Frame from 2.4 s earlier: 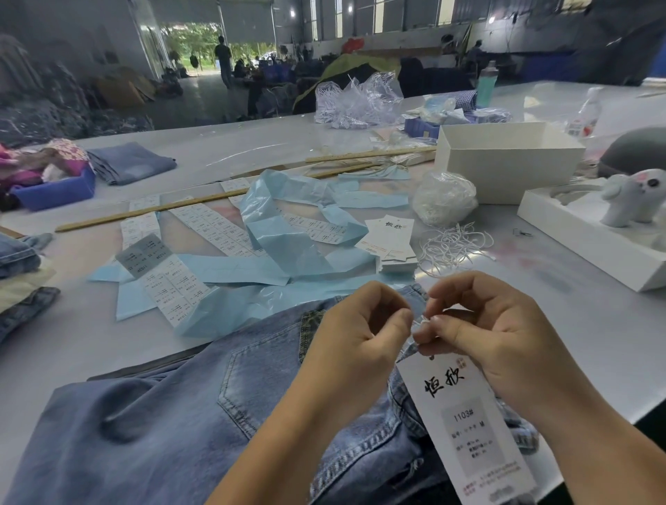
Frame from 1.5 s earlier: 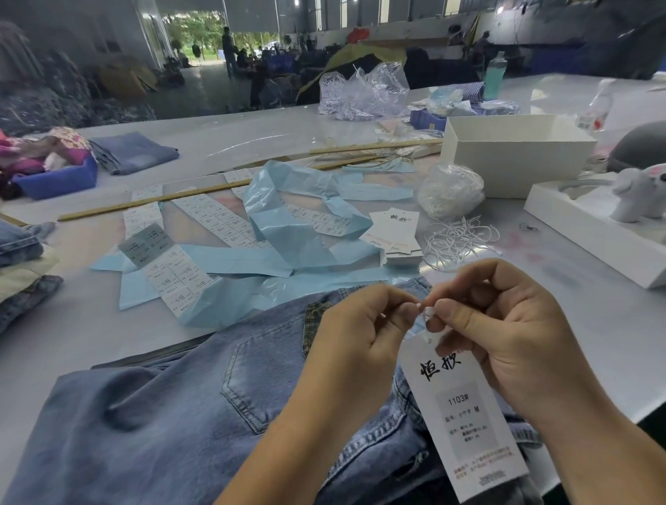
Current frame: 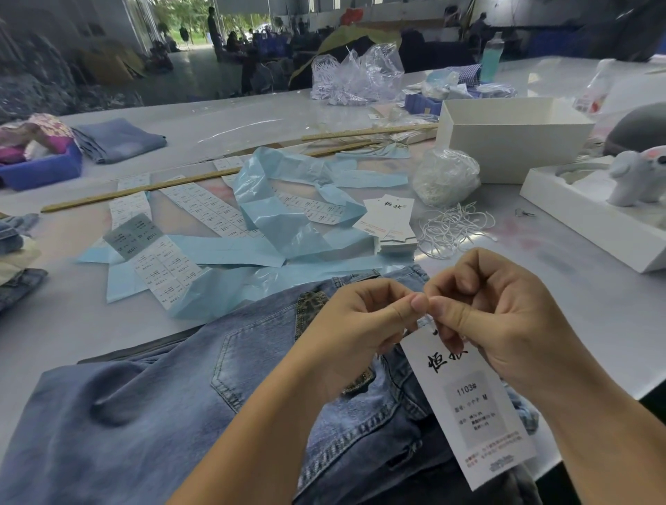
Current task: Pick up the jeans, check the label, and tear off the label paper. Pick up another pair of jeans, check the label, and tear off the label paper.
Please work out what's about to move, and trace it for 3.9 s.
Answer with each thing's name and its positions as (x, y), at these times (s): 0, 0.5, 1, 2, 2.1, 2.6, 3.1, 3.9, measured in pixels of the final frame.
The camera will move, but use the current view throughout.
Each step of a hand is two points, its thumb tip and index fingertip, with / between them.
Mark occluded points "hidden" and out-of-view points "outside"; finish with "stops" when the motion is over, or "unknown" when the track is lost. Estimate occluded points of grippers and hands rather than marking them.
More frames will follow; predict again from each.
white paper hang tag: (467, 404) (480, 422) (413, 352) (322, 283) (329, 285) (463, 362) (467, 378) hidden
blue jeans with camouflage pocket flaps: (229, 396) (229, 396) (221, 397) (223, 418) (221, 423) (239, 425) (179, 434) (287, 288)
left hand: (432, 302)/(427, 319) (398, 308)/(392, 318) (388, 347)/(392, 339) (320, 299)/(321, 292) (324, 299)/(324, 296) (451, 371)/(435, 343) (348, 350)/(312, 319) outside
right hand: (419, 304)/(477, 298) (416, 320)/(427, 315) (420, 300)/(422, 298) (363, 286)/(353, 246) (353, 288)/(349, 246) (450, 306)/(456, 322) (408, 237)/(424, 214) outside

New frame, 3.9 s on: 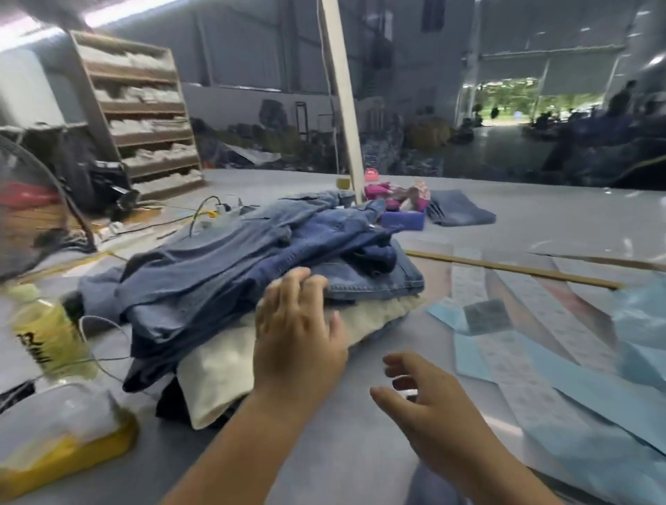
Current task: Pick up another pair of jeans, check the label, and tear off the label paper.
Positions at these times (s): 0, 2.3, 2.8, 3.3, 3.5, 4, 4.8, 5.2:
blue jeans with camouflage pocket flaps: (219, 255) (391, 335) (417, 424) (442, 435) (409, 433) (423, 435) (382, 442) (412, 419)
right hand: (370, 385)/(377, 358) outside/(629, 472) outside outside outside outside outside/(557, 454) outside/(580, 462)

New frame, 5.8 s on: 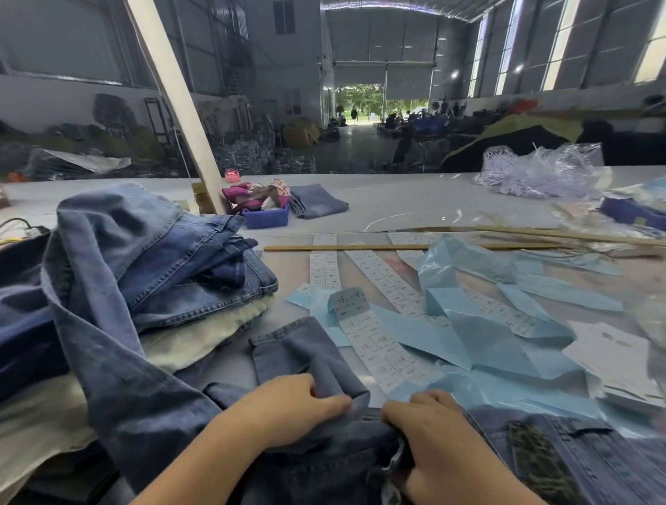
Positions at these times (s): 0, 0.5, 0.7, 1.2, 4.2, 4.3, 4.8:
blue jeans with camouflage pocket flaps: (291, 453) (338, 468) (397, 466) (417, 495) (341, 455) (345, 452) (367, 450)
left hand: (356, 397)/(320, 418) (347, 406)/(328, 426) (359, 428)/(317, 422) (354, 430)/(365, 419) (328, 429)/(340, 442) (336, 424)/(323, 410) (383, 291)/(338, 280)
right hand: (390, 442)/(375, 416) (430, 450)/(433, 437) (557, 420)/(553, 394) (621, 455)/(617, 433) (388, 453)/(319, 382) (410, 444)/(345, 367) (384, 425)/(363, 340)

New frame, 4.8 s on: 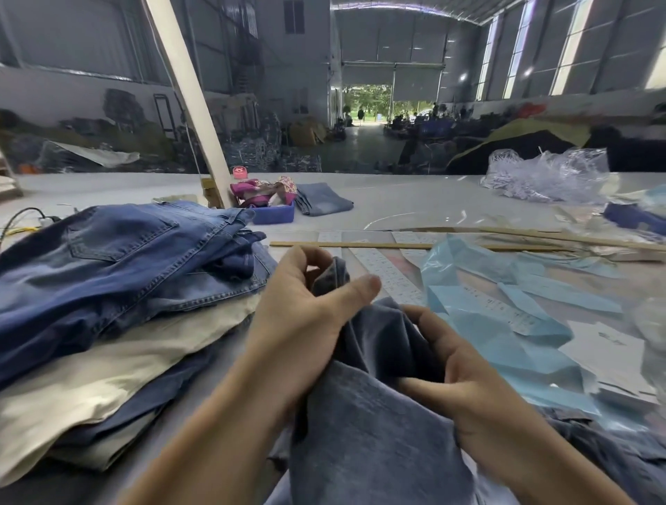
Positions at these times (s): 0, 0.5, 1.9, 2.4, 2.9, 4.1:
blue jeans with camouflage pocket flaps: (369, 416) (384, 424) (437, 401) hidden hidden (365, 406)
left hand: (388, 274)/(346, 265) (400, 243)/(383, 266) (369, 457)/(378, 394) unknown
right hand: (386, 397)/(368, 320) (390, 374)/(378, 294) unknown

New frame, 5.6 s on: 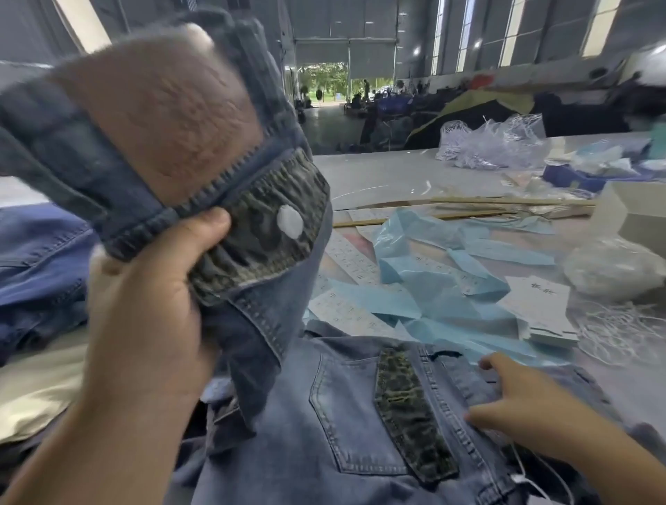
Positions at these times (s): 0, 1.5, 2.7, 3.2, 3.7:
blue jeans with camouflage pocket flaps: (219, 219) hidden hidden hidden (302, 282)

